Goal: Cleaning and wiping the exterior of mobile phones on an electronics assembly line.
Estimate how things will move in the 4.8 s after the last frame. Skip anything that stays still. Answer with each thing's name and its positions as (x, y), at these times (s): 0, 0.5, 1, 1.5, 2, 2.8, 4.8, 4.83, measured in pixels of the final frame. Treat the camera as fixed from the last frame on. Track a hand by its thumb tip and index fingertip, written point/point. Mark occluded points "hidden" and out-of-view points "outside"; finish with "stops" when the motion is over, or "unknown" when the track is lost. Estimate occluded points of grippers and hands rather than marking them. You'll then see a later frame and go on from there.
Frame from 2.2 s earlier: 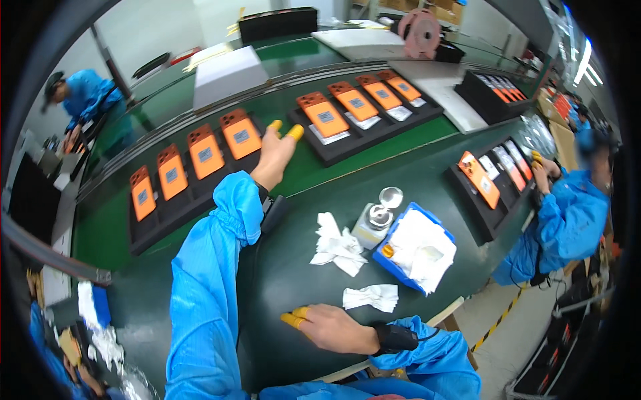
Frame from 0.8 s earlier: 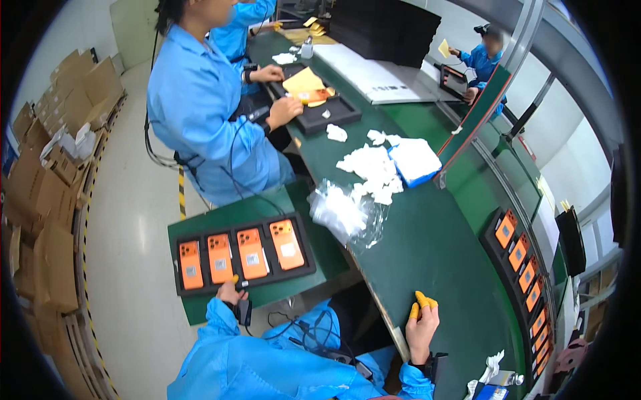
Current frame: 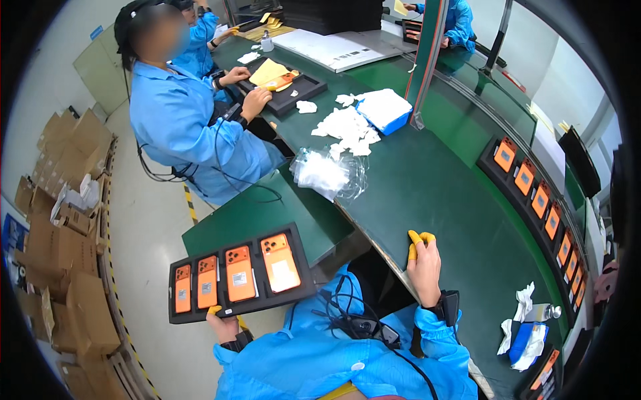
black foam tray of orange phones: (233, 276) (282, 238) (430, 260) (431, 253) (430, 261) stops
orange smartphone: (280, 263) (369, 246) (476, 311) (466, 297) (483, 301) (483, 301) (476, 315) (476, 314)
orange smartphone: (239, 274) (299, 235) (451, 277) (436, 258) (456, 271) stops
white cleaning wipe: (505, 336) (505, 336) (505, 336) (505, 336) (505, 336) (505, 332) (446, 386) (447, 386)
left hand: (214, 305)/(214, 299) (237, 278)/(240, 262) (413, 271)/(414, 274) (384, 265)/(372, 278) (426, 276)/(424, 269) (448, 324)/(459, 295) (445, 334)/(460, 308) (446, 333)/(459, 307)
right hand: (414, 249)/(413, 234) (394, 303)/(410, 274) (465, 349)/(478, 342) (474, 348)/(487, 341) (497, 343)/(507, 337) (495, 339)/(503, 338) (432, 393)/(423, 385) (433, 394)/(424, 385)

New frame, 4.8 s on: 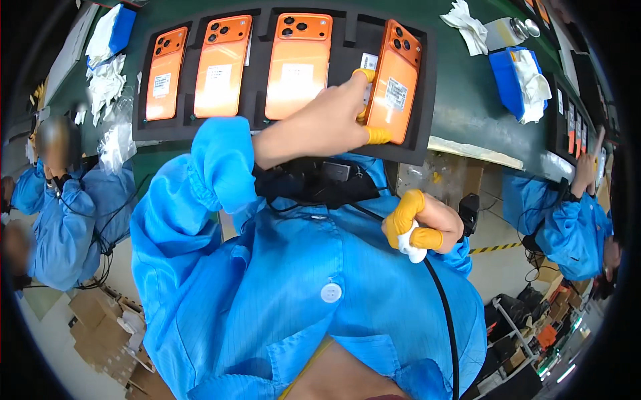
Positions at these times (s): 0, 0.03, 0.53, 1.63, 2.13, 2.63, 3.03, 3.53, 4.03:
orange smartphone: (395, 83) (394, 82) (392, 77) (379, 75) (384, 81) (403, 64) (403, 77) (411, 67) (409, 68)
white cleaning wipe: (411, 243) (412, 243) (479, 308) (494, 110) (514, 87) (549, 49) (528, 33) (401, 117) (392, 121)
left hand: (377, 134)/(369, 87) (376, 131)/(367, 85) (377, 116)/(368, 88) (353, 99)/(350, 72) (355, 112)/(352, 84) (378, 113)/(371, 99) (371, 125)/(364, 120) (371, 133)/(370, 121) (374, 132)/(370, 121)
right hand: (411, 243)/(392, 233) (413, 245)/(393, 234) (489, 309)/(473, 313) (486, 99)/(481, 88) (505, 87)/(508, 79) (533, 45)/(536, 34) (511, 48)/(513, 32) (406, 142)/(395, 124) (395, 138)/(386, 121)

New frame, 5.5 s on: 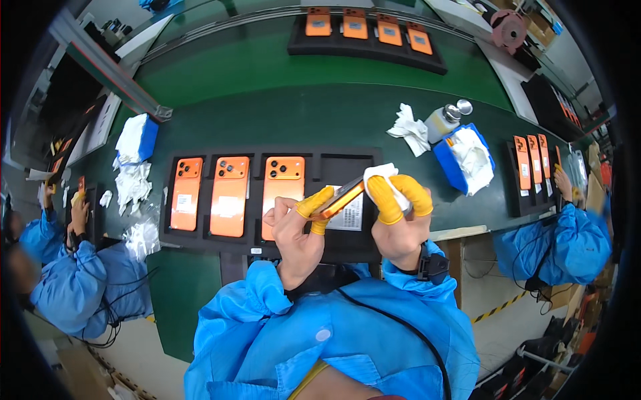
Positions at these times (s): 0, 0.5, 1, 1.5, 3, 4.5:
orange smartphone: (343, 198) (339, 214) (334, 215) (332, 238) (332, 178) (314, 175)
white cleaning wipe: (383, 181) (368, 192) (371, 204) (357, 170) (355, 156) (355, 163)
left hand: (330, 211)/(326, 192) (318, 221)/(318, 204) (316, 225)/(315, 207) (312, 222)/(338, 226) (307, 177)/(325, 170) (296, 176)/(314, 162)
right hand: (375, 213)/(369, 186) (370, 206)/(367, 187) (363, 231)/(353, 217) (366, 194)/(356, 171) (360, 179)/(354, 158) (351, 198)/(336, 172)

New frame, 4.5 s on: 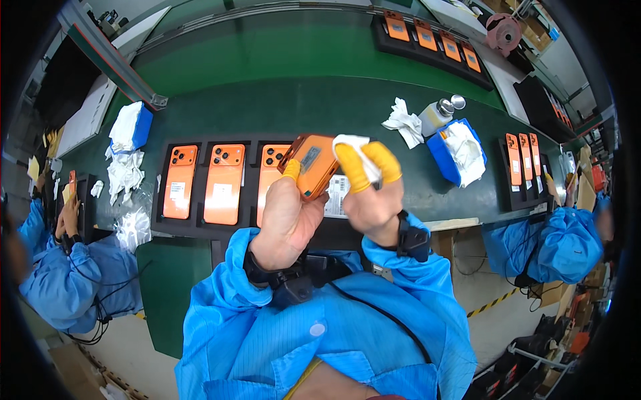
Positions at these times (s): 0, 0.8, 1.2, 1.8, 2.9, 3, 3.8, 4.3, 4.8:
orange smartphone: (311, 165) (313, 161) (313, 161) (281, 153) (306, 152) (307, 147) (340, 158) stops
orange smartphone: (272, 180) (272, 180) (272, 180) (272, 180) (272, 180) (272, 180) (272, 180) (247, 211) (255, 191)
white cleaning wipe: (355, 150) (373, 150) (359, 146) (327, 211) (412, 149) (418, 151) (405, 150) (462, 104) (468, 108)
left hand: (294, 164)/(312, 151) (296, 165)/(311, 154) (297, 162)/(312, 152) (254, 157)/(266, 143) (310, 152)/(306, 138) (318, 151)/(305, 135) (275, 212)/(251, 199) (302, 211)/(274, 207) (292, 215)/(279, 196)
right hand: (349, 186)/(336, 157) (370, 173)/(363, 145) (353, 174)/(344, 145) (324, 235)/(313, 213) (396, 181)/(399, 153) (410, 174)/(414, 145) (409, 159)/(406, 145) (466, 117)/(462, 96) (477, 123)/(471, 106)

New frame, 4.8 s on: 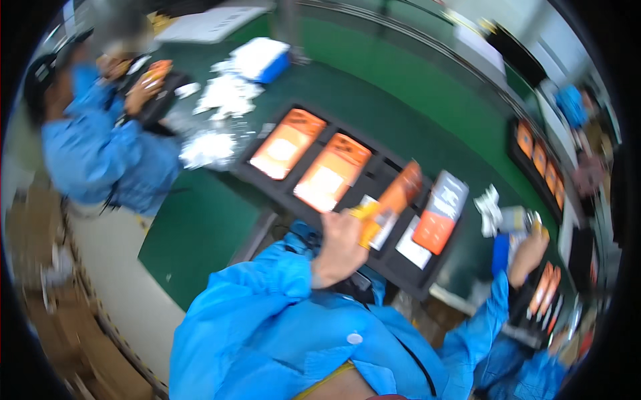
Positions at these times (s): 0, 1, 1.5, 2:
orange smartphone: (394, 202) (402, 188) (386, 184) (398, 179)
white cleaning wipe: (534, 220) (384, 211) (383, 201) (363, 221)
left hand: (366, 231)/(367, 209) (361, 227)/(359, 205) (355, 230)/(351, 203) (354, 230)/(351, 198)
right hand: (534, 236)/(536, 219) (387, 236)/(379, 214) (383, 224)/(381, 208) (371, 246)/(363, 230)

